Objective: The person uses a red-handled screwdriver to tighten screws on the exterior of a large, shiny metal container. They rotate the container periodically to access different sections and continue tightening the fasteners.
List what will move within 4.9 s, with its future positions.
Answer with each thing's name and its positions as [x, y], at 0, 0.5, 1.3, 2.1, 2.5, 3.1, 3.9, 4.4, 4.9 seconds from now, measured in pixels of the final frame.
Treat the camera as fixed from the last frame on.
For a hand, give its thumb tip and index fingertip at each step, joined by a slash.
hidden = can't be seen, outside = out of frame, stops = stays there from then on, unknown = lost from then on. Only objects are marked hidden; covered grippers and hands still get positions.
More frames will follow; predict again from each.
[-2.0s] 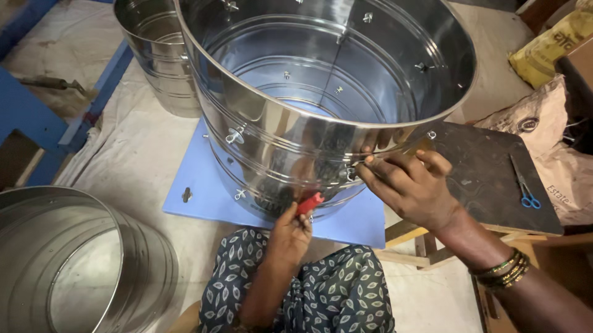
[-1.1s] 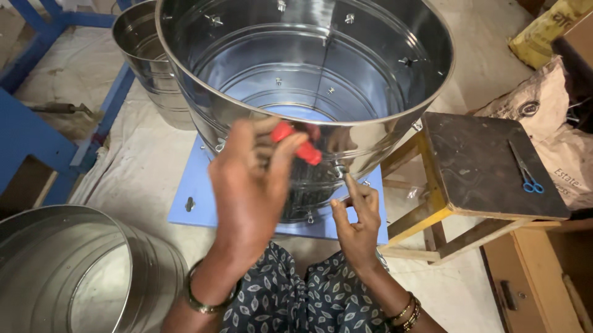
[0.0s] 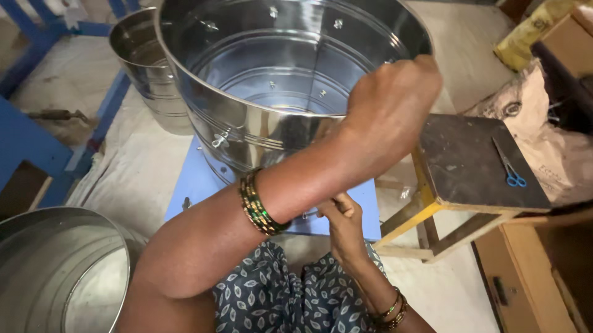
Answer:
large shiny steel drum with eye bolts: [292, 97] [292, 97] [292, 97] [295, 85] [296, 86] [281, 93] [273, 103] stops
red-handled screwdriver: hidden [337, 124] [465, 152] [407, 127] [406, 136] [415, 183] [419, 181] [397, 167] [374, 162]
left hand: [406, 98]/[416, 85] [359, 81]/[330, 66] [392, 151]/[402, 125] [371, 124]/[349, 113] [365, 122]/[326, 118] [232, 87]/[224, 98] [315, 135]/[306, 119] stops
right hand: [319, 204]/[317, 196] [320, 202]/[314, 190] [458, 139]/[454, 143] [401, 119]/[395, 132] [409, 130]/[396, 149] [421, 170]/[415, 170] [499, 210]/[458, 166] [458, 191]/[428, 154] [429, 173]/[397, 149]

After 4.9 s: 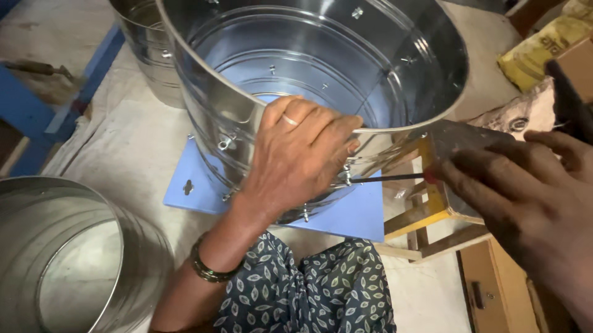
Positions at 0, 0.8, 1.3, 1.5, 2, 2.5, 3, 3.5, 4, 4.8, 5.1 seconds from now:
large shiny steel drum with eye bolts: [306, 97] [319, 95] stops
red-handled screwdriver: [412, 176] [319, 202] [378, 147] [415, 152] [355, 189] [318, 194] [370, 165] [358, 185] [354, 186] [344, 188] [334, 188]
left hand: [356, 144]/[355, 120] [287, 222]/[284, 202] [365, 175]/[354, 120] [412, 191]/[403, 131] [324, 224]/[325, 211] [273, 206]/[284, 201] [360, 186]/[354, 144] [404, 212]/[419, 196] [348, 224]/[350, 213] [366, 252]/[365, 228] [302, 200]/[327, 199]
right hand: [475, 196]/[445, 166] [302, 220]/[299, 214] [362, 169]/[365, 145] [404, 158]/[433, 128] [356, 213]/[369, 190] [324, 231]/[326, 202] [331, 217]/[350, 182] [342, 310]/[334, 297] [355, 191]/[334, 174] [369, 180]/[358, 180] [365, 180]/[354, 176]

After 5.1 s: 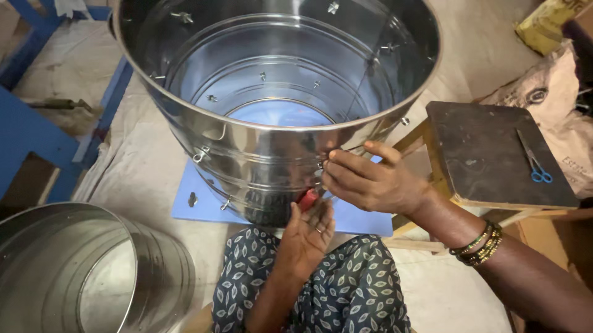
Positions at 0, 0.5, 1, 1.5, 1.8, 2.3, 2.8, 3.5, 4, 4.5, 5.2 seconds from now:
red-handled screwdriver: [316, 188] [314, 182] [288, 179] [376, 133] [367, 165] [348, 177] [345, 171] [342, 164] [338, 186] [334, 192] [397, 200]
left hand: [292, 203]/[317, 199] [291, 195]/[301, 186] [235, 194]/[229, 185] [379, 145]/[369, 107] [410, 165]/[431, 126] [404, 188]/[406, 172] [382, 217]/[385, 209] [339, 211]/[341, 204] [319, 226]/[314, 226] [329, 235]/[335, 224] [403, 163]/[401, 139]
right hand: [338, 178]/[325, 175] [338, 174]/[327, 170] [335, 190]/[336, 172] [293, 232]/[298, 204] [290, 246]/[284, 223] outside/[355, 316] [307, 208]/[288, 199] [349, 192]/[327, 185] [368, 189]/[358, 179] [318, 207]/[323, 202] [402, 188]/[393, 189]

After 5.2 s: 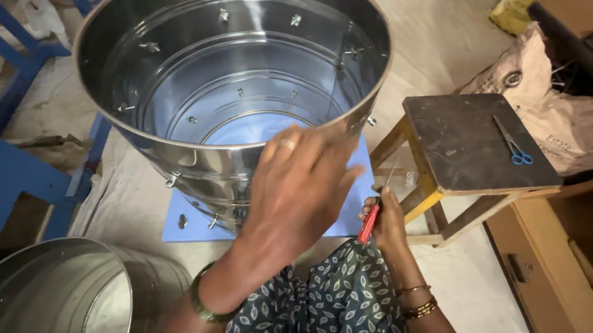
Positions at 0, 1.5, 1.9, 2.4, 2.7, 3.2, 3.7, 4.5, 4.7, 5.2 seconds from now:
large shiny steel drum with eye bolts: [239, 111] [238, 114] [233, 119] [234, 119] [232, 124] [242, 123] [273, 118] [246, 114] [220, 106] [241, 104]
red-handled screwdriver: [378, 203] [380, 146] [432, 167] [468, 165] [473, 179] stops
left hand: [352, 178]/[347, 154] [364, 111]/[360, 111] [319, 153]/[293, 138] [262, 176]/[237, 159] [259, 174]/[242, 156] [205, 248]/[208, 244] [222, 259]/[238, 249] [223, 256]/[245, 243] [199, 256]/[221, 241] [160, 244]/[172, 239]
right hand: [381, 192]/[373, 193] [378, 134]/[372, 149] [426, 166]/[429, 156] [464, 171]/[466, 159] [399, 123]/[405, 99] [283, 157]/[307, 151] [348, 162]/[348, 169] [197, 95]/[247, 129] [199, 21]/[242, 47] outside

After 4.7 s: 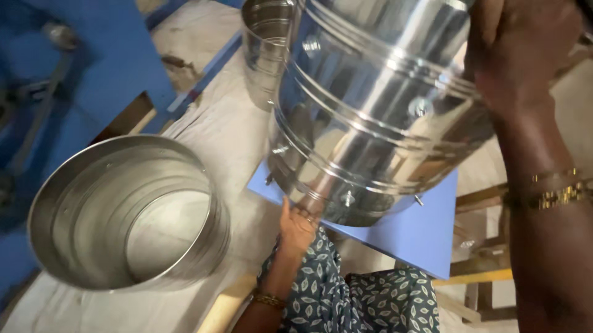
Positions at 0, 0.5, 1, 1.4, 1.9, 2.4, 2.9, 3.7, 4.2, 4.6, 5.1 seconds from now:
large shiny steel drum with eye bolts: [389, 83] [412, 88] [453, 91] [487, 106] [408, 91] [399, 96] [416, 106] [454, 107] [439, 94] [436, 94] [417, 89]
red-handled screwdriver: [584, 258] [584, 258] [584, 258] [584, 258] [584, 258] [584, 258] [584, 258] [568, 256] outside [579, 247] [543, 207]
left hand: [284, 198]/[306, 196] [281, 169]/[291, 170] [272, 143]/[281, 138] [297, 56]/[290, 61] [592, 13]/outside [590, 100]/[575, 72] [572, 139]/[571, 131] [432, 147]/[411, 111] [451, 137]/[407, 113] [456, 137]/[409, 113] [449, 135]/[410, 108]
right hand: [495, 6]/[502, 41] outside outside outside [436, 227]/[425, 223] [367, 226]/[345, 229] [368, 228]/[340, 228] [568, 250]/[578, 257] outside outside [570, 265]/[536, 198]

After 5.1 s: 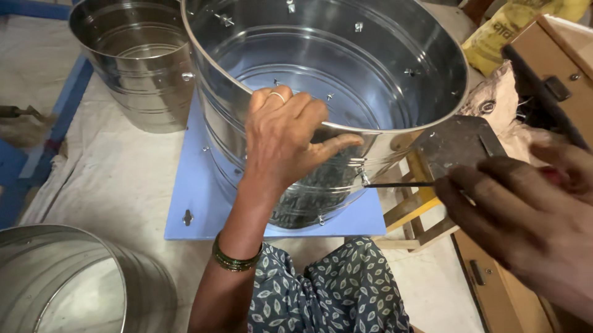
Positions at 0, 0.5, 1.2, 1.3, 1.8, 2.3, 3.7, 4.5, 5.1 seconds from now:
large shiny steel drum with eye bolts: [315, 104] [316, 101] [321, 102] [322, 105] [338, 108] stops
red-handled screwdriver: [454, 183] [395, 173] [413, 173] [411, 179] [347, 199] [390, 182] [372, 190] [363, 195] [331, 198]
left hand: [360, 141]/[315, 124] [360, 141]/[315, 125] [359, 139]/[320, 124] [343, 146]/[317, 123] [315, 232]/[308, 214] [339, 188]/[335, 159] [323, 196]/[314, 166] [331, 230]/[329, 220] [281, 212]/[290, 206]
right hand: [487, 226]/[446, 177] [445, 185]/[419, 173] [434, 175]/[414, 161] [426, 183]/[408, 170] [333, 214]/[328, 204] [359, 198]/[367, 167] [343, 196]/[350, 172] [351, 230]/[365, 203] [305, 239]/[298, 222]

